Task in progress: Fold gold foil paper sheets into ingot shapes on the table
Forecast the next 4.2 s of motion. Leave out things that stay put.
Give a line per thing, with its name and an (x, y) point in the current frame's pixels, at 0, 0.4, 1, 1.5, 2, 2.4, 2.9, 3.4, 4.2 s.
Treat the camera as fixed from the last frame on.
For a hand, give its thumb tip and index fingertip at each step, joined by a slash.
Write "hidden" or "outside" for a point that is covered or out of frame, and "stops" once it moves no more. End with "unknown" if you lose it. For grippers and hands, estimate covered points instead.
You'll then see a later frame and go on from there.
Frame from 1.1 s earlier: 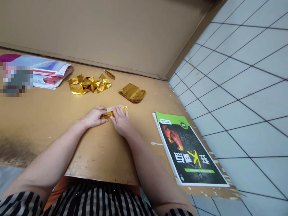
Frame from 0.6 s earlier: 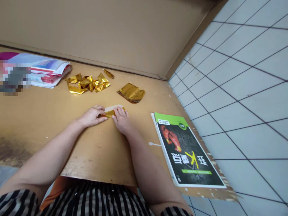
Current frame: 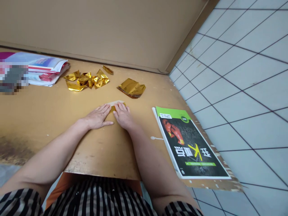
gold foil sheet with pale backing: (114, 107) (113, 107) (114, 107) (112, 106) (112, 106) (111, 108) (115, 105) (113, 105) (108, 104)
left hand: (112, 123)/(111, 108) (110, 119)/(109, 107) (108, 115)/(112, 109) (109, 117)/(110, 111) (114, 125)/(113, 110) (105, 123)/(105, 116) (116, 119)/(117, 106) (105, 109)/(109, 110) (109, 113)/(111, 108)
right hand: (113, 111)/(113, 104) (117, 109)/(118, 102) (106, 112)/(106, 104) (114, 104)/(116, 99) (115, 104)/(117, 98) (114, 104)/(116, 98) (115, 105)/(117, 98) (117, 105)/(118, 102) (105, 109)/(107, 103)

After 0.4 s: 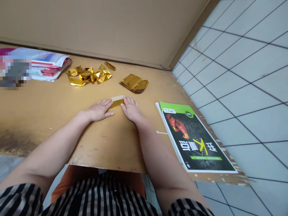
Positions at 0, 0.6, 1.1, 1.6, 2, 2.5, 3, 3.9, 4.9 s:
gold foil sheet with pale backing: (117, 101) (117, 101) (115, 101) (115, 101) (114, 102) (119, 100) (116, 100) (111, 99) (111, 99)
left hand: (114, 113)/(112, 102) (111, 109)/(116, 104) (113, 111)/(113, 105) (117, 120)/(116, 105) (108, 117)/(108, 110) (119, 114)/(120, 101) (108, 104)/(112, 105) (113, 108)/(114, 103) (106, 104)/(106, 105)
right hand: (121, 103)/(121, 98) (109, 106)/(110, 99) (117, 99)/(119, 94) (118, 98)/(120, 93) (117, 99)/(119, 93) (119, 99)/(120, 94) (121, 100)/(121, 98) (109, 104)/(110, 98) (117, 103)/(114, 96)

